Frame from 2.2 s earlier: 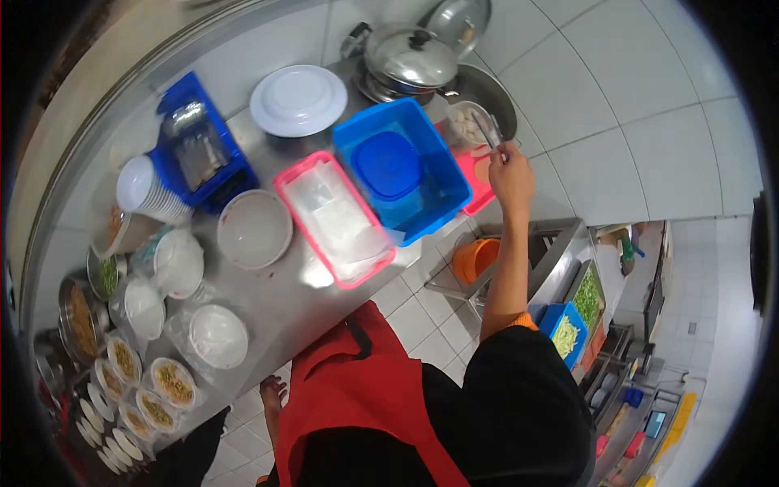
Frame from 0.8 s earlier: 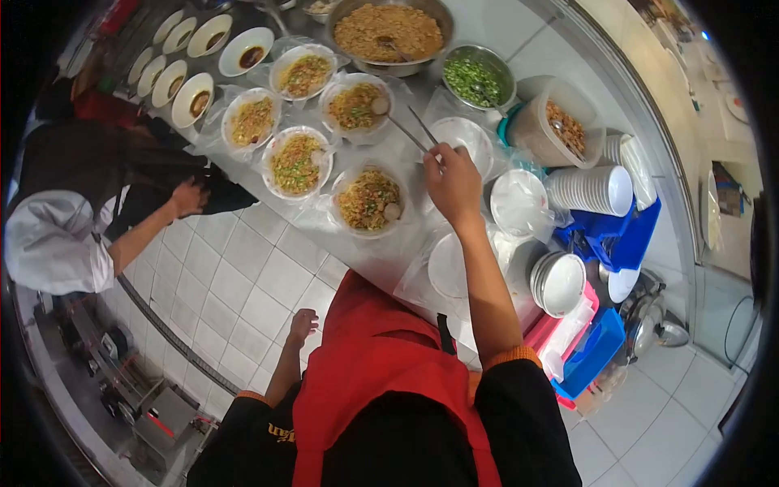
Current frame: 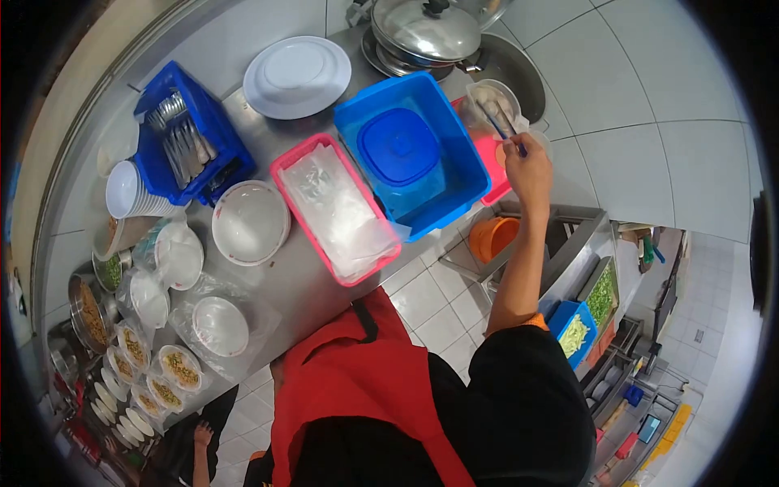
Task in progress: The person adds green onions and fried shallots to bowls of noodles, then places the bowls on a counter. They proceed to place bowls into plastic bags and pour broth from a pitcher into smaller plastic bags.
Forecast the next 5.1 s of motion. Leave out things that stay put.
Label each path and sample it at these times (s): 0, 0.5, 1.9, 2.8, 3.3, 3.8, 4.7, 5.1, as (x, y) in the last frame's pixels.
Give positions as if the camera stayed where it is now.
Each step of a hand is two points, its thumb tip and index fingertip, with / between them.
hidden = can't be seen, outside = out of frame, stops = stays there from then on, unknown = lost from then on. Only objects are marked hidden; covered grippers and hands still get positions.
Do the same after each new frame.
metal tongs: (503, 125) hidden (336, 207) hidden hidden (135, 374) (262, 281) hidden
plastic-lined bowl of noodles: (148, 404) (148, 404) (148, 404) (148, 404) (148, 404) (148, 404) (146, 413) (123, 403)
left hand: (193, 421)/(198, 416) (286, 362)/(288, 359) (264, 382)/(265, 378) (279, 366)/(283, 364) (202, 427)/(202, 422) (165, 408)/(166, 399) (159, 423)/(157, 413) (137, 421)/(136, 409)
right hand: (509, 142)/(511, 142) (513, 139)/(518, 127) (381, 208)/(388, 204) (452, 120)/(464, 113) (139, 400)/(139, 401) (173, 361)/(169, 355) (218, 399)/(214, 376) (203, 389)/(201, 363)

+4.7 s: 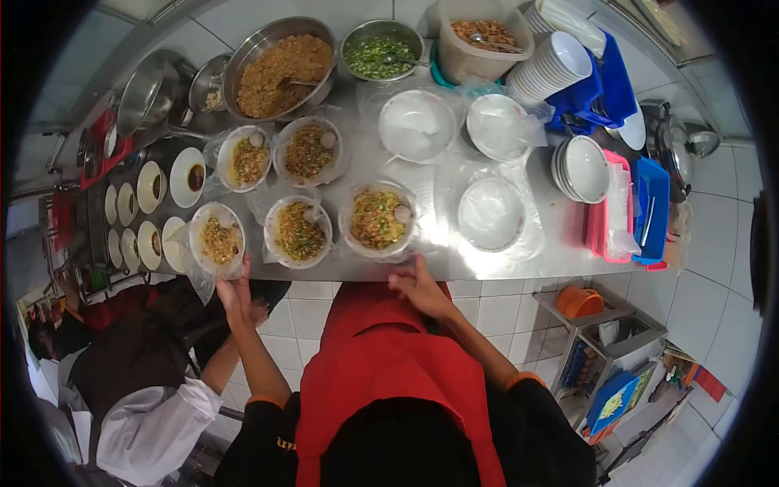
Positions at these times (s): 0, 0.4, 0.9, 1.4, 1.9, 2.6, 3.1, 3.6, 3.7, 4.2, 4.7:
plastic-lined bowl of noodles: (379, 219) (386, 228) outside outside hidden hidden hidden hidden hidden hidden hidden
plastic-lined bowl of noodles: (298, 231) (298, 231) (298, 231) (298, 231) (298, 231) (297, 231) (317, 249) outside hidden outside hidden
plastic-lined bowl of noodles: (218, 239) (208, 202) outside outside outside stops
plastic-lined bowl of noodles: (247, 158) (247, 158) (247, 158) (247, 158) (247, 158) (246, 160) (227, 185) outside outside outside hidden
meatball: (257, 140) (257, 140) (257, 140) (257, 140) (257, 140) (257, 140) (237, 163) outside outside outside hidden
left hand: (222, 264)/(226, 251) (199, 240)/(212, 224) outside outside outside (240, 187)/(241, 184) (220, 211)/(224, 207) outside outside outside outside
right hand: (392, 286)/(398, 257) (394, 263)/(410, 233) outside outside unknown

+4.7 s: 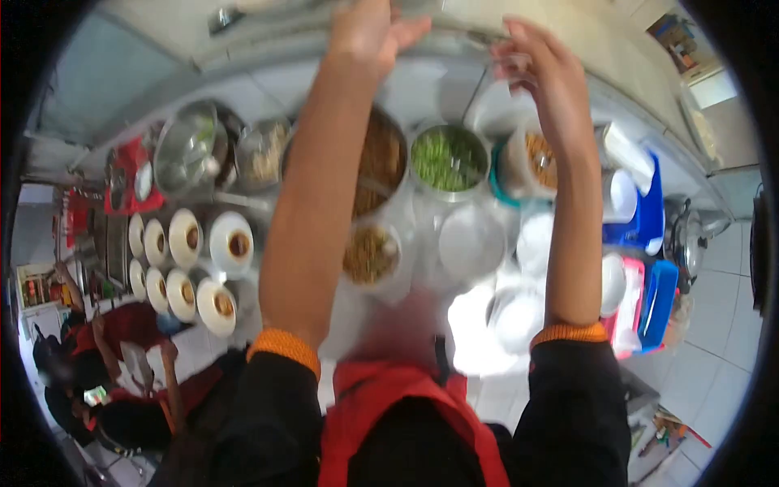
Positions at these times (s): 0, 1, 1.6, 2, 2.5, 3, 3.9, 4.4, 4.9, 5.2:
plastic-lined bowl of noodles: (370, 254) (377, 279) outside outside hidden hidden hidden hidden hidden hidden
plastic-lined white bowl: (471, 241) (471, 241) (471, 241) (471, 241) (471, 241) (473, 245) (304, 278) (292, 240) stops
plastic-lined white bowl: (520, 320) (520, 320) (520, 320) (520, 320) (520, 320) (520, 320) (490, 329) (305, 318) (289, 313) (289, 313)
left hand: outside/(385, 7) (302, 321)/(297, 314) (320, 293)/(314, 281) (315, 292)/(310, 283) (325, 287)/(319, 277) (438, 254)/(438, 240) (284, 286)/(287, 268) (266, 243)/(264, 232) (282, 272)/(275, 250) (501, 259)/(488, 245)
right hand: (521, 32)/(505, 42) (416, 294)/(411, 272) (585, 19)/(569, 15) outside (593, 16)/(567, 15) (447, 412)/(453, 400) (515, 333)/(511, 314) (332, 318)/(331, 304) (348, 324)/(370, 303) (537, 303)/(548, 293)

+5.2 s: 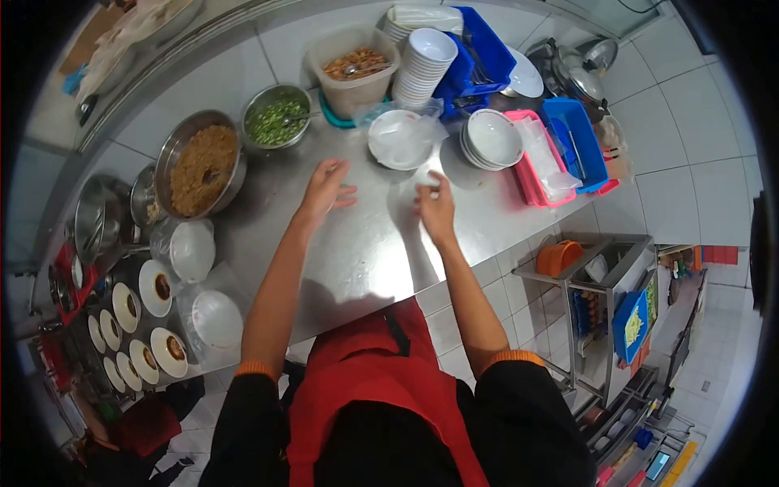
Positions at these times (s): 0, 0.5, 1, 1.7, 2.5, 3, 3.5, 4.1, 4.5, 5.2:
plastic-lined white bowl: (400, 139) (398, 141) (281, 222) (242, 236) stops
white bowl with patterned rim: (494, 138) (494, 138) (494, 138) (494, 138) (495, 140) (411, 207) (308, 281) (296, 277) stops
bundle of clear plastic sheets: (425, 18) (425, 18) (425, 18) (425, 18) (425, 18) (425, 18) (454, 5) (433, 19) (448, 0) (435, 23)
left hand: (346, 161)/(339, 162) (388, 146)/(377, 135) (261, 239)/(246, 219) (200, 257)/(176, 243) (476, 167)/(473, 156) (389, 215)/(377, 201) (297, 304)/(288, 302) (420, 25)/(410, 26) outside/(405, 1) (392, 19)/(386, 20)
right hand: (418, 186)/(429, 174) (422, 133)/(436, 116) (310, 220)/(298, 202) (267, 231)/(254, 209) (522, 138)/(526, 141) (485, 98)/(481, 101) (473, 2)/(476, 13) (454, 60)/(462, 53) (501, 17)/(498, 23) (513, 23)/(515, 26)

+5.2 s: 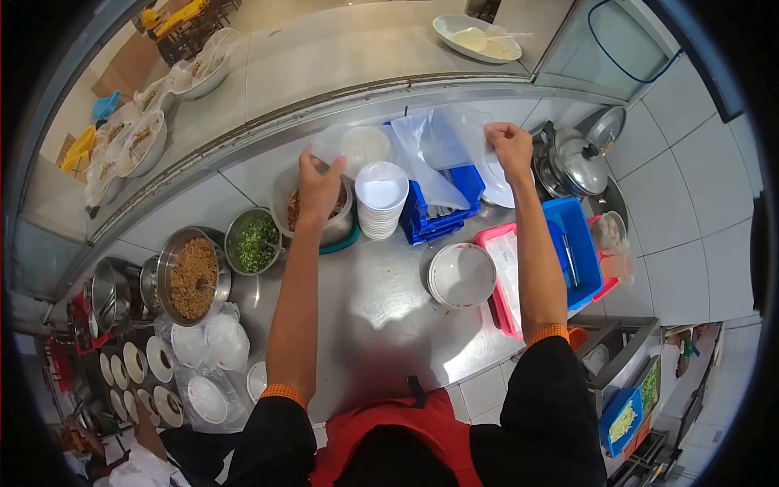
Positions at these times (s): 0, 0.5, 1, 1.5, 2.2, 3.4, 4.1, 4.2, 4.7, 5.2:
white bowl with patterned rim: (259, 382) (259, 382) (259, 382) (259, 382) (259, 382) (259, 382) (273, 390) (264, 391) (256, 392) (256, 392)
white bowl with patterned rim: (464, 275) (464, 275) (464, 275) (464, 275) (464, 275) (464, 275) (464, 275) (464, 275) (457, 272) (344, 292)
bundle of clear plastic sheets: (389, 149) (361, 147) stops
clear plastic sheet: (469, 131) (455, 130) (479, 136) (389, 215) (265, 368) (253, 403) (270, 395) (263, 395) (254, 395) (254, 395)
left hand: (338, 155)/(335, 154) (434, 115)/(431, 118) (422, 117)/(391, 100) (375, 192)/(377, 188) (243, 309)/(246, 306) (217, 386)/(214, 384) (289, 389)/(270, 367) (281, 393)/(264, 368) (298, 377)/(290, 360) (333, 328)/(340, 325)
right hand: (487, 128)/(490, 131) (472, 128)/(468, 121) (513, 115)/(520, 112) (393, 211)/(423, 222) (288, 345)/(277, 305) (292, 403)/(266, 362) (289, 388)/(273, 359) (282, 389)/(272, 362) (467, 284)/(491, 274) (370, 295)/(373, 275)

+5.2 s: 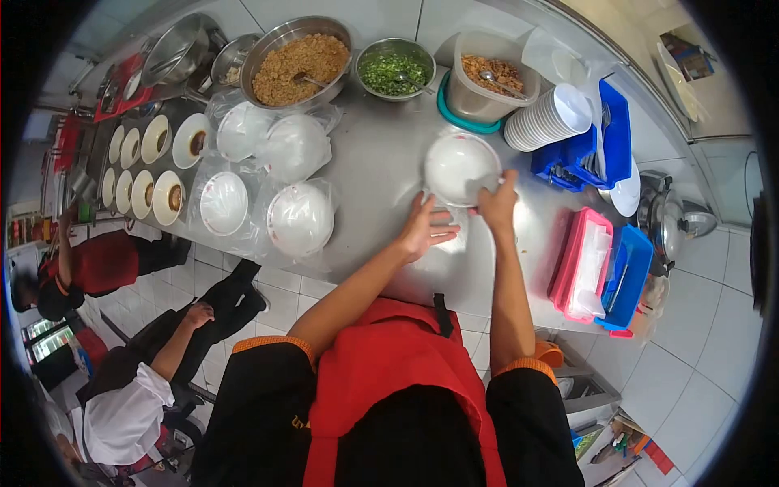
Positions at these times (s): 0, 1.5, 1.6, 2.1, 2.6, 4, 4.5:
white bowl with patterned rim: (463, 169) (365, 223) stops
white bowl with patterned rim: hidden (381, 128) (381, 128) (476, 164) (465, 152) stops
clear plastic sheet: hidden hidden hidden hidden (598, 120) (462, 218) (391, 200)
left hand: (436, 195)/(431, 198) (368, 167)/(377, 155) (368, 171)/(375, 157) (407, 172)/(392, 137) (403, 198)/(396, 164) (488, 202)/(477, 190) (400, 179)/(396, 182)
right hand: (486, 189)/(499, 174) (403, 215)/(409, 222) (416, 178)/(420, 192) (492, 185)/(487, 188) (599, 113)/(605, 121) (482, 172)/(479, 174) (389, 185)/(404, 170)

